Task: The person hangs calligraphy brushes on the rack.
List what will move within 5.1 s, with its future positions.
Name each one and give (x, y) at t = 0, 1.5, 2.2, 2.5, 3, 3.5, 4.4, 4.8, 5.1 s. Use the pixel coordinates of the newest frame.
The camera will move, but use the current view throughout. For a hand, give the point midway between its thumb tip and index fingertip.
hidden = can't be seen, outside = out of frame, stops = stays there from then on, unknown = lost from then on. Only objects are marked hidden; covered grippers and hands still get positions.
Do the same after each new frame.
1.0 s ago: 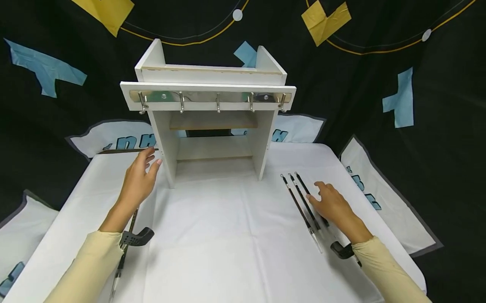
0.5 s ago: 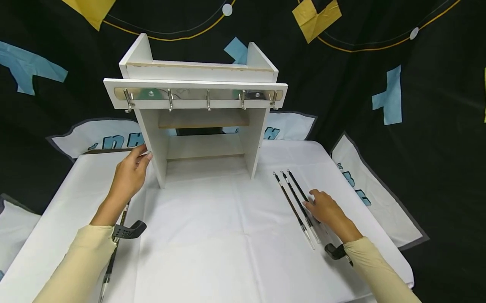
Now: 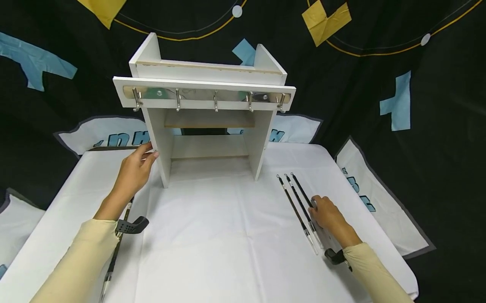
solid black calligraphy brush: (309, 203) (312, 180) (294, 165) (288, 162) (288, 162) (285, 160) (274, 150) stops
right hand: (304, 204) (307, 183) (287, 168) (282, 169) (281, 168) (278, 167) (264, 162) stops

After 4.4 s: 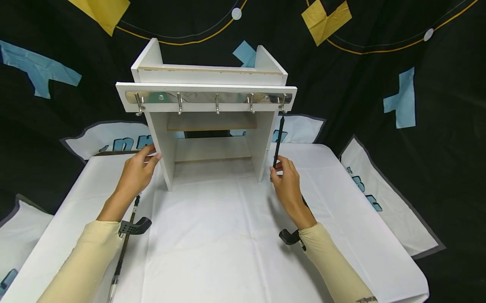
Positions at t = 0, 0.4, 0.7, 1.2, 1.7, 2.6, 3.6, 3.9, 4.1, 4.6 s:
right hand: (267, 162) (265, 163) (264, 162) (266, 161) (289, 155) (300, 197) (299, 202) (298, 202) (299, 202) (302, 198)

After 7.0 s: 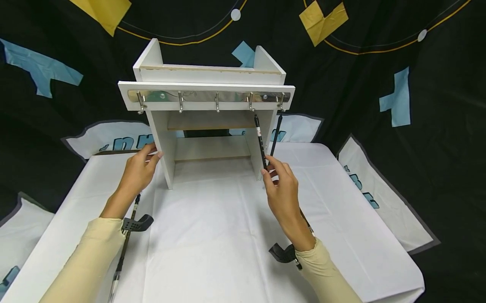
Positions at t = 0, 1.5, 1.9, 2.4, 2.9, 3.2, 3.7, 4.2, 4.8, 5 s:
black calligraphy brush with white label and lettering: (264, 160) (249, 152) (247, 150) stops
right hand: (258, 163) (242, 157) (238, 158) (238, 157) (259, 175) (283, 186) (292, 201) stops

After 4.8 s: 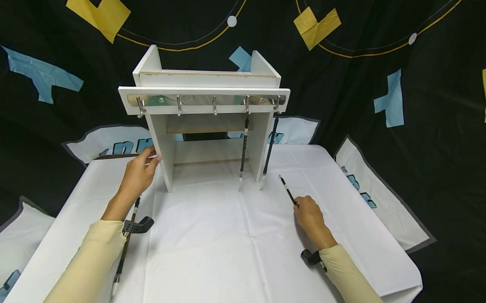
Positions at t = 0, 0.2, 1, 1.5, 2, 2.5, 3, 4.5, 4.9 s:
dark brown calligraphy brush with white label: (298, 208) (298, 207) (304, 181) (296, 168) (262, 164) (237, 165) (234, 167) (229, 166) (229, 166)
right hand: (289, 204) (290, 203) (297, 180) (289, 167) (256, 163) (232, 166) (228, 165) (224, 165) (224, 167)

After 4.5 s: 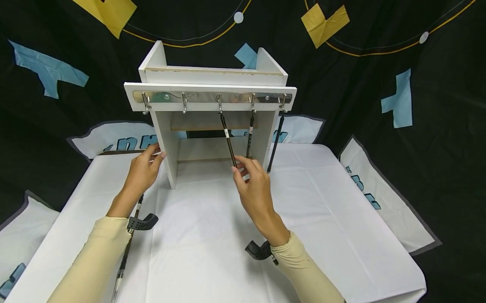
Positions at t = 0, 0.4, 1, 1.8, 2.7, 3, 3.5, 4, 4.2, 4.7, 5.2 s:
dark brown calligraphy brush with white label: (235, 165) (234, 165) (231, 165) (233, 165) (234, 165) (232, 164) (228, 160) (224, 156) (221, 153) stops
right hand: (228, 163) (228, 165) (226, 164) (227, 165) (228, 164) (226, 164) (223, 163) (218, 161) (215, 159) (214, 160) (221, 163)

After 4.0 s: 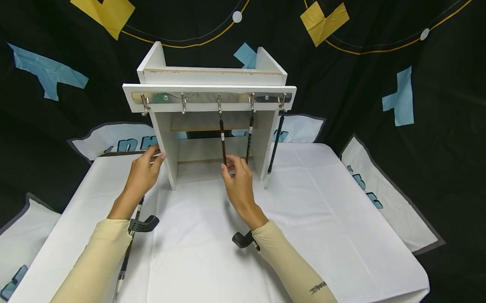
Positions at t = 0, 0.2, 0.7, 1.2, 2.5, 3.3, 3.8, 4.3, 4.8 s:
left hand: (159, 149) (159, 149) (159, 149) (159, 148) (159, 149) (128, 217) (130, 224) (132, 223) (137, 213)
right hand: (218, 161) (215, 159) (214, 160) (221, 163) (262, 146) stops

